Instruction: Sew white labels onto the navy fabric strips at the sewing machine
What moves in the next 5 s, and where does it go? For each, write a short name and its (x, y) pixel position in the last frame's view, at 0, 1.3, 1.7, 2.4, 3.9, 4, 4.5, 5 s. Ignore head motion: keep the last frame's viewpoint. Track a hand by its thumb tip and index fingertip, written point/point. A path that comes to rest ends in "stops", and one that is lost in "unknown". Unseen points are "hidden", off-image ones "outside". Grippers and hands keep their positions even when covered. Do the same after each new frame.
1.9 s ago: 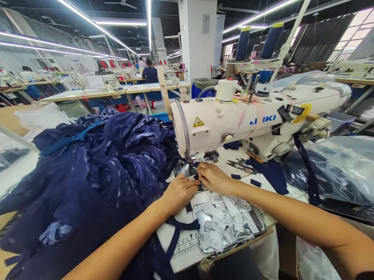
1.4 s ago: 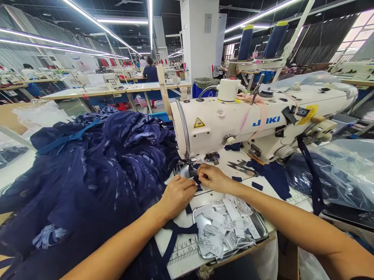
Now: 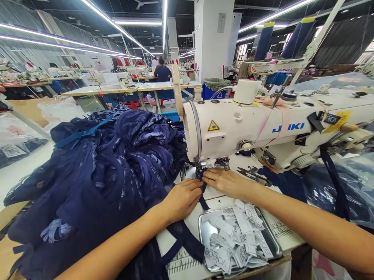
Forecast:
navy fabric strip: (202, 185) (203, 181) (203, 180) (197, 173) (197, 172) (197, 172) (192, 173) (193, 170)
left hand: (198, 196)/(201, 197) (200, 185)/(203, 187) (208, 191)/(203, 184) (192, 187)/(200, 179) (187, 183)/(198, 176) (187, 181)/(198, 175) (188, 176)/(191, 168) (188, 174)/(194, 170)
right hand: (213, 183)/(204, 183) (214, 176)/(201, 172) (210, 174)/(200, 171) (208, 181)/(201, 177) (206, 186)/(201, 175) (206, 185)/(201, 175) (209, 182)/(210, 175) (216, 179)/(215, 184)

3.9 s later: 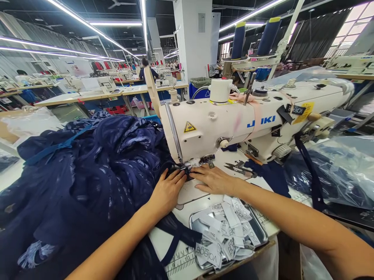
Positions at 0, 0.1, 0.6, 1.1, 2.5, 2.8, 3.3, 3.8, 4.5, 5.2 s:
navy fabric strip: (181, 232) (181, 232) (181, 232) (181, 232) (181, 232) (185, 227) (197, 192) (184, 202) (164, 227) (154, 242)
white label: hidden hidden hidden hidden hidden hidden hidden (206, 195) (173, 211) (170, 203)
left hand: (177, 186)/(188, 178) (176, 184)/(187, 176) (177, 179)/(180, 171) (178, 177)/(183, 172) (178, 174)/(182, 169) (188, 215)/(193, 209) (195, 188)/(195, 191) (192, 193)/(189, 194) (180, 198)/(178, 197) (176, 205)/(175, 207)
right hand: (195, 186)/(190, 177) (196, 185)/(190, 176) (199, 182)/(199, 175) (205, 178)/(205, 183) (203, 176)/(200, 179) (210, 169)/(202, 171) (221, 178)/(217, 177) (210, 186)/(213, 185) (190, 192)/(180, 201) (177, 191)/(176, 197)

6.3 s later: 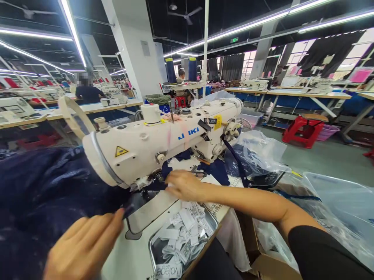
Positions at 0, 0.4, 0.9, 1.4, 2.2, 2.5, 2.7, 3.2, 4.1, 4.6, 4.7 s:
navy fabric strip: (127, 210) (146, 201) (150, 204) (151, 208) (152, 206) (154, 207) (156, 206) (154, 203) (153, 198) stops
white label: (133, 226) (139, 218) (144, 211) hidden hidden hidden hidden hidden hidden hidden hidden
left hand: (116, 225)/(133, 213) (142, 213)/(144, 218) (142, 222)/(140, 230) (141, 223)/(142, 223) (144, 221)/(145, 224) (145, 220)/(147, 223) (144, 221)/(143, 229) (147, 221)/(152, 220) (149, 209)/(153, 210) (148, 208)/(153, 206) (145, 213)/(150, 208)
right hand: (168, 188)/(167, 185) (184, 158)/(183, 158) (155, 207)/(155, 209) (153, 204)/(154, 210) (154, 204)/(154, 210) (155, 208)/(150, 214) (158, 214)/(152, 218) (161, 200)/(152, 204) (160, 194)/(150, 197) (157, 193)/(148, 197) (157, 195)/(148, 196)

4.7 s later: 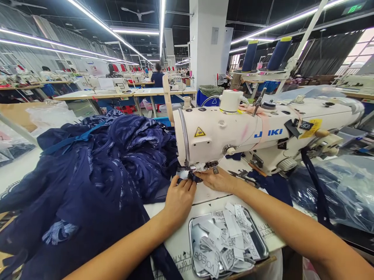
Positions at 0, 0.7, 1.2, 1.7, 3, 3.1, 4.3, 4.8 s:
navy fabric strip: (193, 177) (191, 177) (191, 177) (190, 178) (187, 176) (187, 175) (187, 176) (185, 173)
left hand: (190, 188)/(194, 186) (188, 185)/(192, 181) (188, 185)/(193, 184) (178, 190)/(192, 184) (182, 178)/(185, 173) (181, 178)/(185, 173) (183, 174)/(186, 170) (180, 180)/(186, 175)
right hand: (202, 178)/(194, 175) (198, 189)/(193, 183) (200, 186)/(194, 184) (200, 187)/(193, 184) (208, 190)/(206, 186) (211, 185)/(206, 187) (202, 185)/(199, 188) (210, 178)/(207, 180)

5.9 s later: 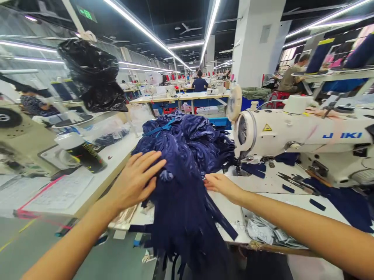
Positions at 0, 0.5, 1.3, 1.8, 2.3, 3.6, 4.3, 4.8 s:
bundle of navy fabric pieces: (181, 171) (174, 181) (177, 175) (181, 172) (185, 171) (180, 159) (145, 175) (160, 173)
left hand: (155, 179)/(167, 164) (139, 187)/(138, 171) (161, 209)/(164, 215) (127, 200)/(137, 196) unknown
right hand: (203, 178)/(203, 185) (191, 185)/(194, 193) (193, 184)/(194, 191) (193, 186)/(192, 189) (192, 185)/(189, 187) (182, 160)/(182, 159) (185, 187)/(177, 173) (169, 205)/(169, 180)

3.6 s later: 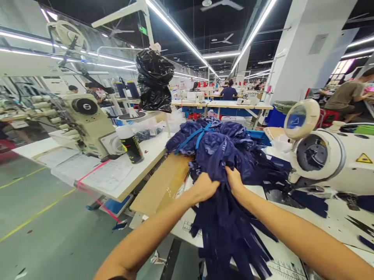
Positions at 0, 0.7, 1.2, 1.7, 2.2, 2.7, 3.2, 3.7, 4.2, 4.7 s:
bundle of navy fabric pieces: (225, 167) (210, 179) (219, 179) (267, 194) (235, 169) (224, 163) (236, 171) (273, 167) stops
navy fabric strip: hidden hidden hidden hidden hidden hidden hidden (289, 193) (303, 211) (307, 208)
right hand: (222, 167)/(219, 166) (253, 203)/(241, 185) (213, 215)/(215, 187) outside/(254, 236) (261, 180)/(258, 174) (251, 181)/(248, 171) (250, 213)/(247, 210) outside outside outside

